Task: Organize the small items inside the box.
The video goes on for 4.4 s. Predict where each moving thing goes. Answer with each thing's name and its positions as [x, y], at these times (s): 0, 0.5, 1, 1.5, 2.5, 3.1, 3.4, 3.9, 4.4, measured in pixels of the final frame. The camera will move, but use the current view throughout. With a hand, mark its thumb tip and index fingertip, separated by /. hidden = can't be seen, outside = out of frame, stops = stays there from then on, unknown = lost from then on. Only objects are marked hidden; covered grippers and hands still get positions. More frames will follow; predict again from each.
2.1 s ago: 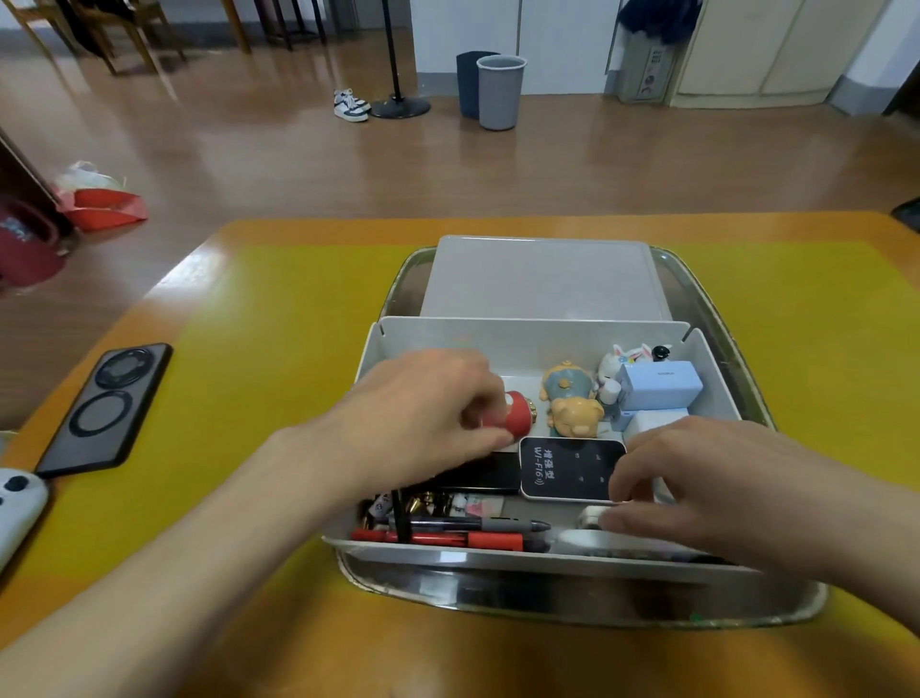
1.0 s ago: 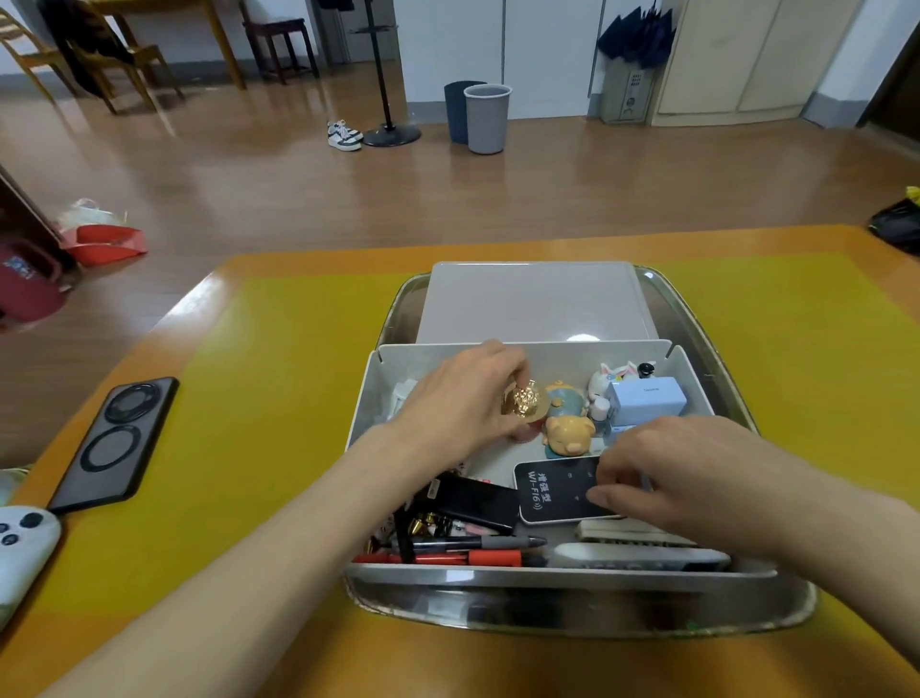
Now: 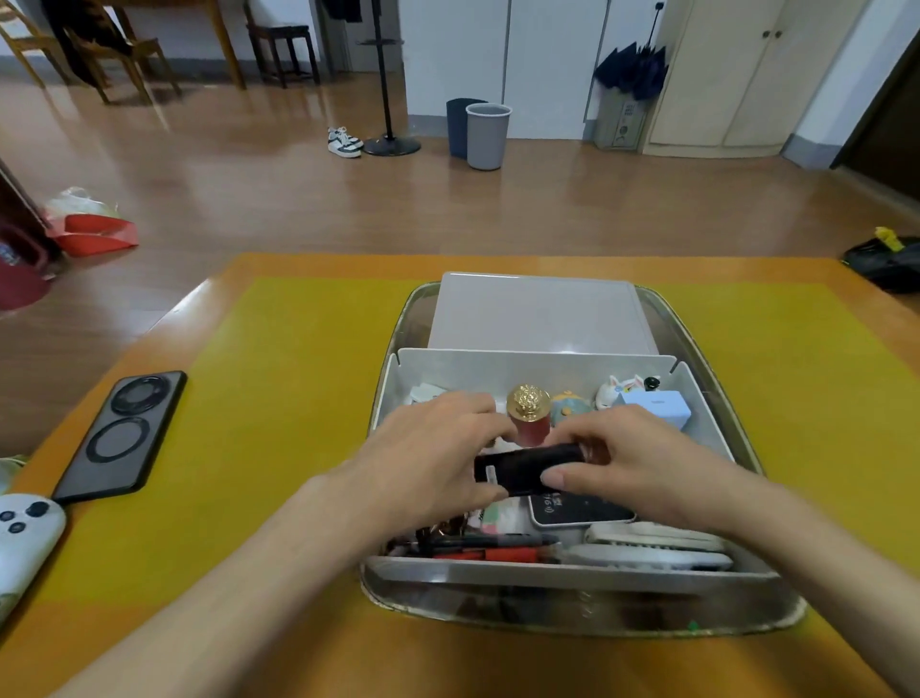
slim black rectangular device: [529, 468] [588, 497] [585, 482] [588, 484] [568, 497] stops
pink and green eraser: [499, 515] [499, 515] [499, 515] [499, 515] [499, 515] [479, 505] [560, 442] [679, 466] [703, 499]
white pocket microscope: [425, 394] [425, 394] [425, 394] [425, 394] [431, 420] [428, 418] [450, 416] [503, 411] [628, 452]
left hand: [512, 484]/[517, 437] [461, 438]/[460, 398] [476, 432]/[475, 397] [550, 490]/[566, 452] [440, 474]/[446, 430] [441, 458]/[443, 404] [442, 439]/[449, 406] [510, 429]/[506, 407] [594, 480]/[600, 451]
right hand: [540, 472]/[549, 470] [596, 490]/[627, 478] [597, 486]/[597, 465] [644, 498]/[638, 475] [517, 492]/[519, 473] [469, 520]/[482, 483] [555, 421]/[556, 421] [663, 456]/[696, 448] [690, 525]/[688, 482]

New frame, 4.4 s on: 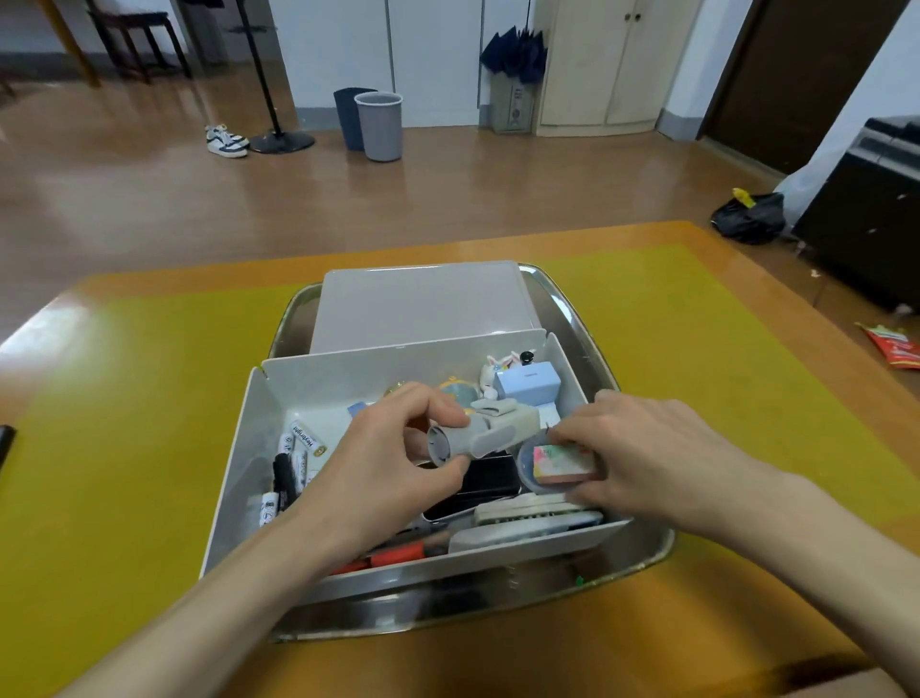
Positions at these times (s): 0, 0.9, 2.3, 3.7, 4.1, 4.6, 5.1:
pink and green eraser: [563, 462] [526, 410] hidden [402, 449] stops
white pocket microscope: [484, 432] [518, 462] stops
blue and white eraser: [358, 410] hidden [359, 418] [475, 441] [480, 434] [486, 425] [486, 425]
black marker pen: hidden hidden [317, 512] [352, 555] [352, 555] [352, 555] [398, 542]
white battery: hidden hidden hidden hidden [287, 537] [300, 505] [394, 459]
left hand: [463, 464]/[462, 435] [452, 465]/[471, 448] [294, 497]/[286, 491] [301, 435]/[301, 430] [287, 462]/[295, 452] [281, 451]/[289, 448] [370, 567]/[342, 540]
right hand: [559, 488]/[558, 448] [517, 423]/[517, 397] [345, 421]/[357, 414] [461, 416]/[459, 419] [367, 466]/[368, 465] [311, 497]/[304, 490] [393, 439]/[400, 446]

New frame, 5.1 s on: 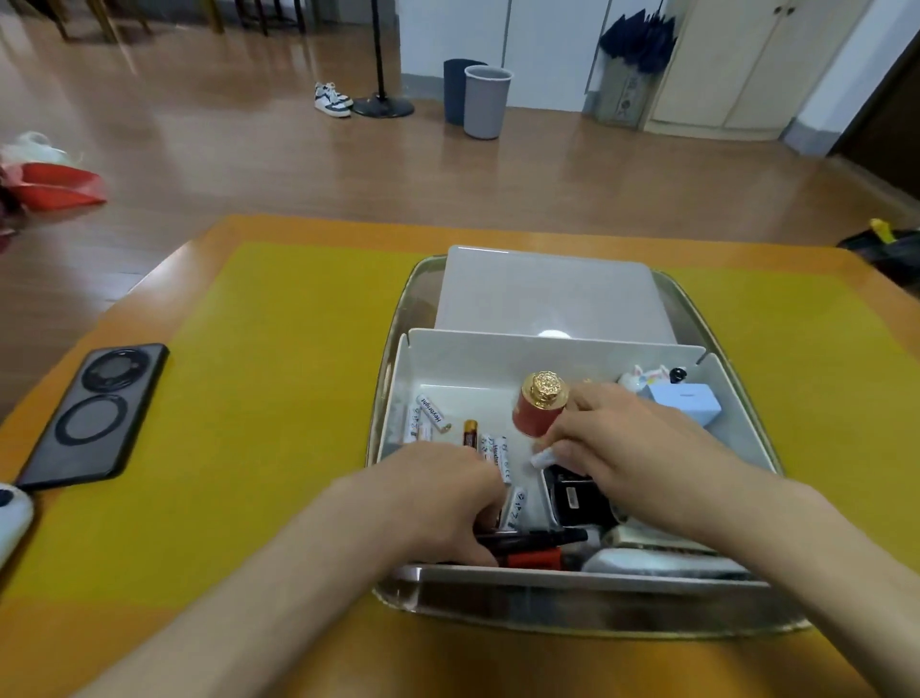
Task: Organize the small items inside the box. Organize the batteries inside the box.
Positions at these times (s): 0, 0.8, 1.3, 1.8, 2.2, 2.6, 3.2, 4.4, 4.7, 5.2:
black marker pen: [532, 541] [510, 511] [497, 535] [484, 562] stops
bunch of red and gray pens: [528, 551] [504, 523] [518, 550] [504, 549] stops
white battery: [545, 458] [559, 473] [565, 476] [504, 480] hidden hidden hidden hidden hidden hidden
left hand: [507, 561]/[477, 526] [466, 506]/[473, 491] [512, 556]/[504, 523] [428, 405]/[423, 409] [366, 354]/[362, 362] [377, 363]/[370, 369] [486, 482]/[490, 460] [460, 497]/[469, 481] [431, 388]/[462, 389] [454, 443]/[478, 431]
right hand: [549, 437]/[545, 443] [563, 448]/[559, 454] [573, 465]/[570, 463] [475, 493]/[457, 474] [420, 522]/[405, 523] [421, 518]/[426, 502] [522, 460]/[570, 466] [515, 501]/[521, 487] [511, 501]/[534, 491] [563, 448]/[592, 462]

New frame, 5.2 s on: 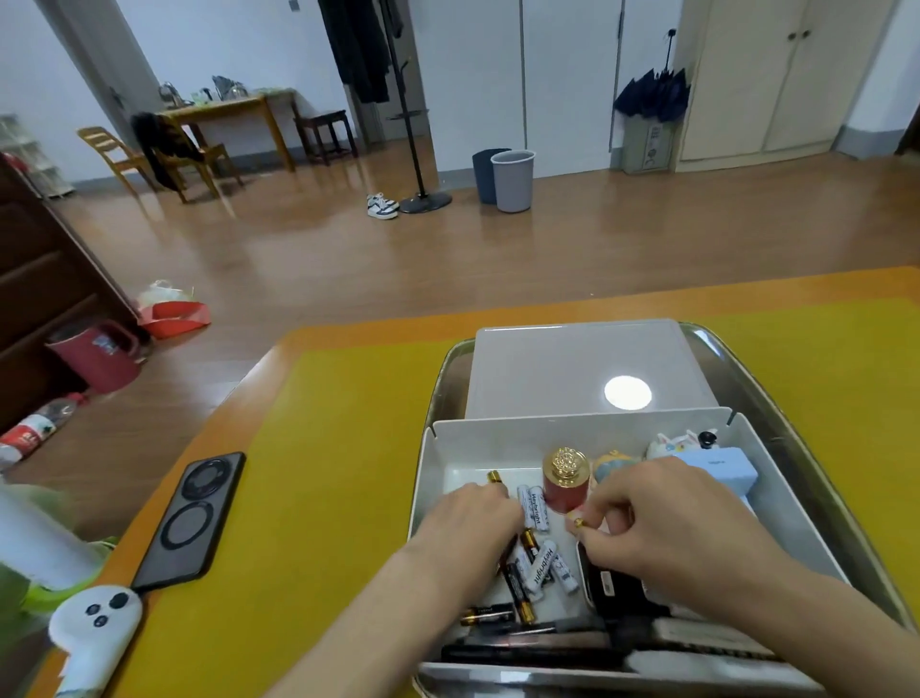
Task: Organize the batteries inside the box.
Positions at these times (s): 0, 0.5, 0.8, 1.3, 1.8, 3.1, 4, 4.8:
white battery: hidden hidden hidden hidden hidden hidden [370, 497] [387, 464]
black and gold battery: [497, 484] [497, 484] [497, 484] [497, 484] [497, 484] hidden [472, 501] [445, 494]
left hand: [483, 528]/[508, 513] [467, 463]/[476, 462] [463, 464]/[473, 469] [457, 473]/[477, 470] [485, 488]/[469, 481] [439, 527]/[450, 509] [389, 509]/[379, 458] [405, 476]/[394, 437]
right hand: [576, 532]/[606, 545] [531, 542]/[546, 555] [519, 545]/[536, 556] [542, 542]/[559, 558] [554, 533]/[545, 529] [476, 571]/[477, 558] [482, 496]/[471, 487] [436, 512]/[450, 479]

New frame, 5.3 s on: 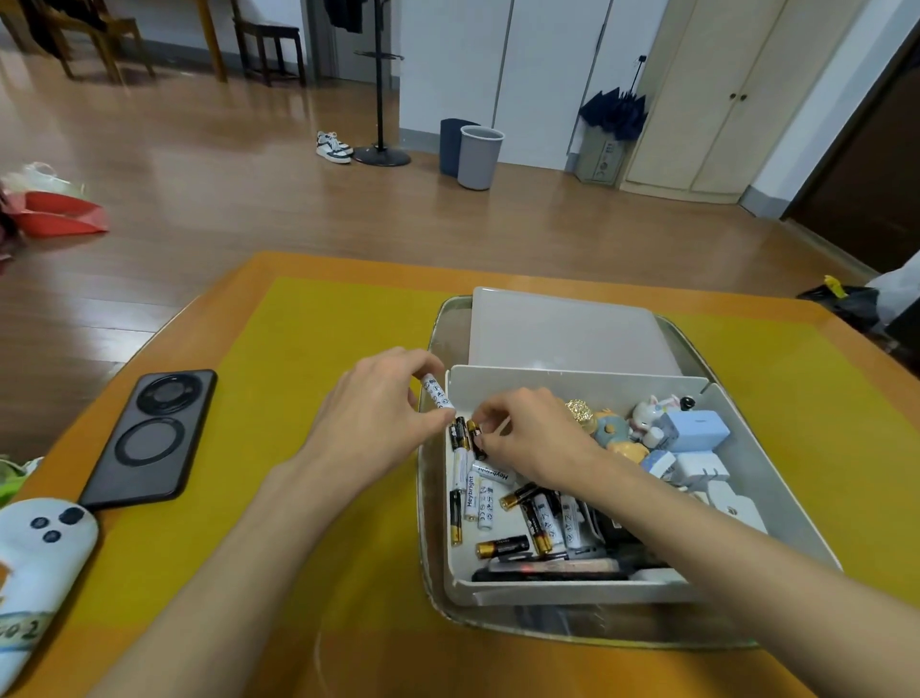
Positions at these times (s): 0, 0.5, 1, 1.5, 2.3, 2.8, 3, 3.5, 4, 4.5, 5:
white battery: [437, 391] [443, 400] [498, 433] [489, 437] hidden hidden hidden hidden hidden hidden hidden
black and gold battery: [456, 517] [455, 519] [562, 478] [579, 467] [498, 435] [485, 436] [487, 437] hidden hidden hidden hidden
black and gold battery: [535, 525] [535, 525] [535, 525] [535, 525] [535, 525] [535, 525] [535, 525] [569, 500] [605, 474] [616, 477] [609, 454]
left hand: [455, 407]/[446, 368] [463, 418]/[453, 373] [506, 443]/[515, 413] [494, 450]/[502, 420] [476, 431]/[475, 422] [461, 416]/[460, 403] [475, 417]/[482, 402] [500, 486]/[500, 476] [537, 484]/[539, 475] [519, 501]/[533, 495] [524, 491]/[532, 477]
right hand: [481, 432]/[474, 418] [447, 552]/[458, 502] [557, 505]/[555, 451] [573, 493]/[575, 455] [495, 455]/[490, 423] [479, 454]/[478, 413] [520, 458]/[506, 432] [523, 527]/[549, 505] [592, 467]/[590, 454] [601, 469]/[596, 459] [594, 468]/[598, 447]

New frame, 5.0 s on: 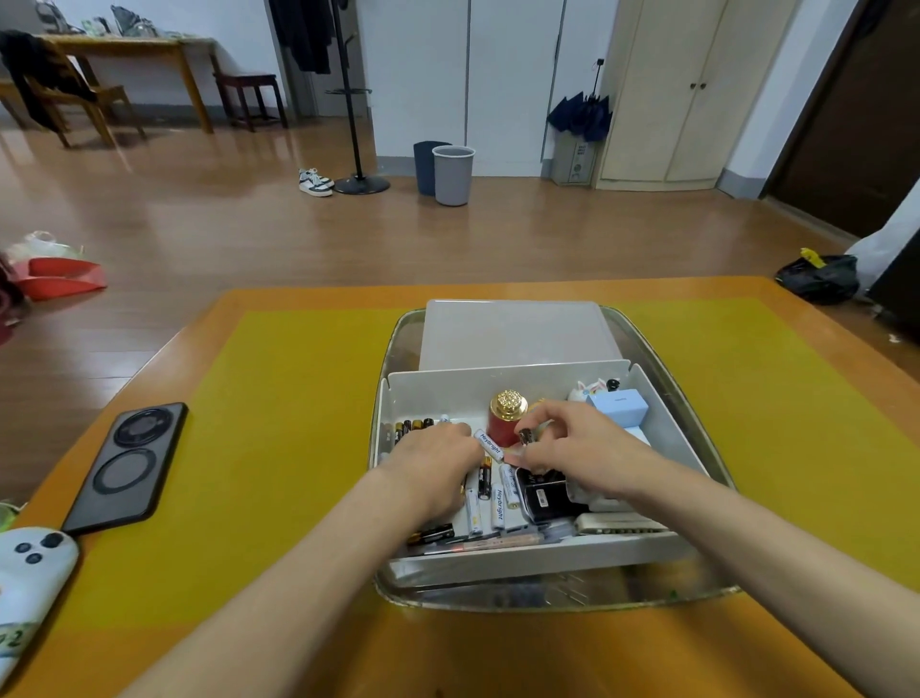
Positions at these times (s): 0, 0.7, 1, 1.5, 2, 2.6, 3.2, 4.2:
black and gold battery: [528, 438] [523, 430] [470, 430] [440, 425] [443, 433] hidden hidden hidden
black and gold battery: hidden [437, 432] [412, 411] [380, 409] [387, 409] [438, 429] [446, 429] hidden
black and gold battery: [484, 479] [484, 479] [484, 479] [484, 479] [484, 479] [484, 479] [478, 478] [472, 444]
left hand: [460, 481]/[470, 467] [451, 457]/[449, 420] [423, 432]/[416, 401] [391, 424]/[384, 396] [394, 421]/[392, 392] [446, 447]/[448, 414] [456, 442]/[451, 410] [428, 408]/[440, 386]
right hand: [510, 451]/[516, 432] [505, 451]/[512, 419] [462, 463]/[456, 410] [426, 449]/[435, 410] [429, 452]/[437, 411] [486, 477]/[492, 449] [479, 485]/[468, 451] [474, 460]/[469, 427]

